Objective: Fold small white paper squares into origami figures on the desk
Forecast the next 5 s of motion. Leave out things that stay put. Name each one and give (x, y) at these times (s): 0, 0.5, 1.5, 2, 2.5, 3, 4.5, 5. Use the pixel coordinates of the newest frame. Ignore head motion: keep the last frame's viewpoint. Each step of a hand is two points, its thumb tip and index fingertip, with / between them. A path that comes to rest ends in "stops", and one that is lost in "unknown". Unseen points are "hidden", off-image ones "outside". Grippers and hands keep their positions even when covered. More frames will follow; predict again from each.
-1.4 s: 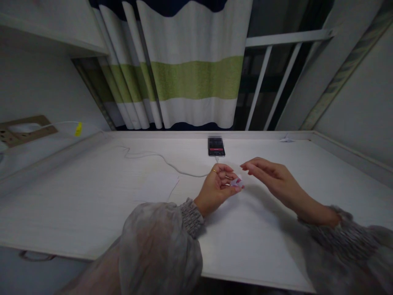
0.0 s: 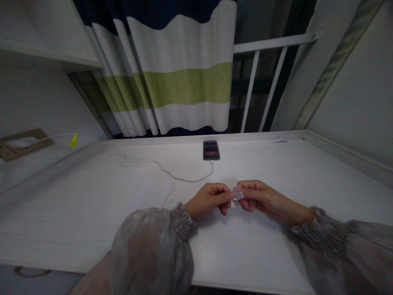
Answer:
white origami crane: (238, 196) (237, 190) (236, 186) (236, 186) (239, 189) (239, 190) (236, 178) (236, 177)
left hand: (237, 195)/(232, 202) (236, 190)/(231, 196) (234, 186)/(229, 193) (233, 185)/(228, 193) (234, 190)/(228, 199) (240, 193)/(235, 201) (240, 193)/(236, 195) (240, 195)/(236, 193)
right hand: (235, 191)/(242, 200) (239, 186)/(243, 197) (241, 181)/(247, 194) (242, 180)/(247, 194) (240, 183)/(248, 195) (240, 182)/(245, 194) (243, 182)/(243, 185) (242, 181)/(243, 184)

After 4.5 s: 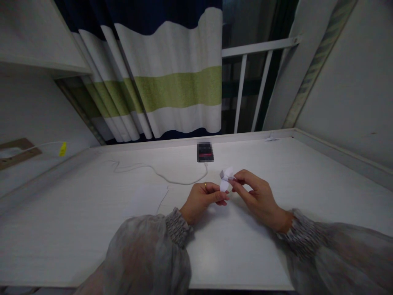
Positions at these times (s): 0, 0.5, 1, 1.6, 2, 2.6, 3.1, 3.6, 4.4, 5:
white origami crane: (225, 179) (226, 179) (225, 182) (222, 192) (224, 195) (223, 194) (225, 192) (224, 191) (223, 189) (227, 180)
left hand: (229, 194)/(226, 196) (230, 196)/(226, 195) (215, 181)/(217, 185) (224, 189)/(222, 187) (228, 192)/(226, 190) (226, 191)/(224, 190) (227, 189)/(225, 190) (226, 189)/(225, 190) (225, 186)/(215, 180) (229, 192)/(225, 193)
right hand: (232, 183)/(232, 186) (231, 182)/(233, 185) (230, 185)/(232, 189) (235, 185)/(225, 175) (229, 188)/(222, 186) (229, 188)/(221, 188) (231, 182)/(222, 179) (230, 182)/(227, 187) (228, 189)/(228, 190) (231, 181)/(235, 186)

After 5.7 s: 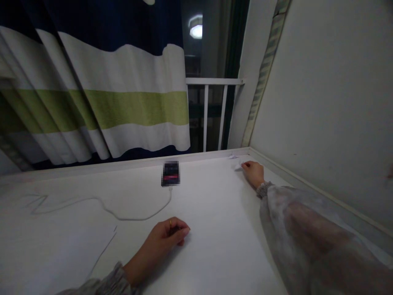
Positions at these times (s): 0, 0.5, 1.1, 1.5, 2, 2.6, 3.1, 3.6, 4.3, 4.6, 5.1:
white origami crane: (238, 167) (236, 160) stops
white paper square: (66, 256) (66, 256) (66, 256) (66, 256) (66, 256) (66, 256) (66, 256) (66, 256) (106, 240) (105, 242) (150, 214)
left hand: (190, 230)/(188, 234) (191, 228)/(188, 237) (191, 228)/(188, 236) (191, 228)/(187, 237) (192, 228)/(188, 236) (190, 226)/(188, 235) (189, 227)/(187, 233) (132, 249)/(138, 243) (80, 266)/(87, 266) (75, 262)/(79, 268) (125, 225)/(127, 234)
right hand: (243, 164)/(243, 166) (240, 159)/(240, 161) (240, 159)/(240, 160) (239, 159)/(240, 161) (240, 159)/(240, 161) (240, 159)/(242, 160) (248, 161)/(241, 166) (157, 263)/(166, 268) (161, 260)/(174, 270) (161, 261)/(174, 272) (172, 227)/(172, 224)

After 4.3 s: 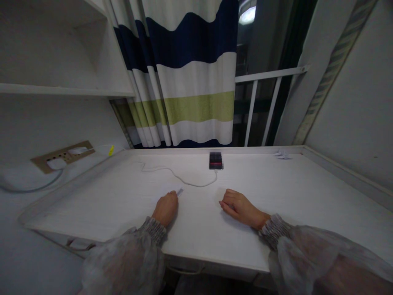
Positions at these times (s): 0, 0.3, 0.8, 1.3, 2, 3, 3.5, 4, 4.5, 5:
white paper square: (177, 193) (177, 194) (207, 182) (232, 181) (238, 195) (245, 205) (244, 198) (243, 197) (244, 198) (246, 201)
left hand: (174, 197)/(175, 200) (173, 194)/(172, 199) (202, 178)/(201, 184) (228, 172)/(227, 176) (221, 176)/(228, 181) (237, 193)/(231, 182) (236, 190)/(233, 193) (236, 189)/(234, 192) stops
right hand: (220, 203)/(227, 213) (220, 204)/(227, 214) (227, 187)/(225, 187) (242, 179)/(236, 178) (240, 189)/(236, 185) (236, 191)/(238, 194) (240, 185)/(242, 189) stops

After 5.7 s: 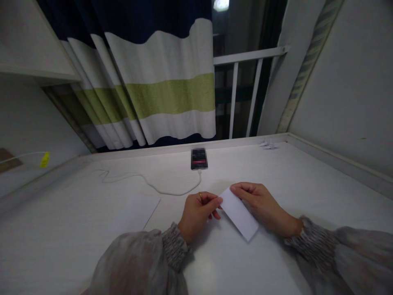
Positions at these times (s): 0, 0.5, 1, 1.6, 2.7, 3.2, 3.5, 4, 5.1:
white paper square: (239, 214) (235, 205) (237, 208) (232, 215) (220, 198) (232, 216) (230, 217) (224, 210) (234, 207)
left hand: (223, 198)/(221, 204) (219, 194)/(217, 199) (220, 196)/(218, 199) (223, 197)/(219, 201) (210, 187)/(208, 192) (226, 203)/(225, 205) (225, 204)/(225, 207) (218, 199)/(217, 202) (218, 198)/(217, 203)
right hand: (230, 188)/(229, 198) (230, 189)/(228, 198) (229, 192)/(229, 201) (224, 203)/(229, 213) (232, 185)/(234, 195) (226, 205)/(228, 212) (227, 205)/(229, 214) (236, 197)/(239, 203) (232, 194)/(234, 199)

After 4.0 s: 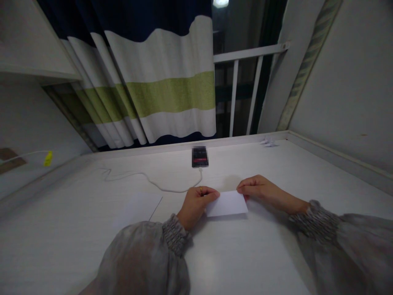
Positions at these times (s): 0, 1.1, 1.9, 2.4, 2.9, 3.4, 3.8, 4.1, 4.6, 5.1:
white paper square: (226, 204) (236, 201) (229, 205) (226, 191) (227, 198) (229, 196) (223, 190) (229, 193) (231, 191) (230, 190)
left hand: (220, 193)/(219, 197) (220, 192)/(219, 198) (225, 196)/(222, 198) (221, 186)/(219, 189) (222, 187)/(221, 192) (219, 182)/(225, 191) (221, 189)/(219, 183) (225, 192)/(223, 185) (224, 189)/(220, 187) (224, 188)/(221, 189)
right hand: (238, 191)/(241, 197) (234, 188)/(236, 193) (231, 187)/(231, 192) (223, 188)/(221, 191) (227, 192)/(216, 187) (238, 194)/(219, 185) (237, 198)/(221, 175) (229, 188)/(226, 187) (231, 185)/(230, 187) (230, 182)/(229, 187)

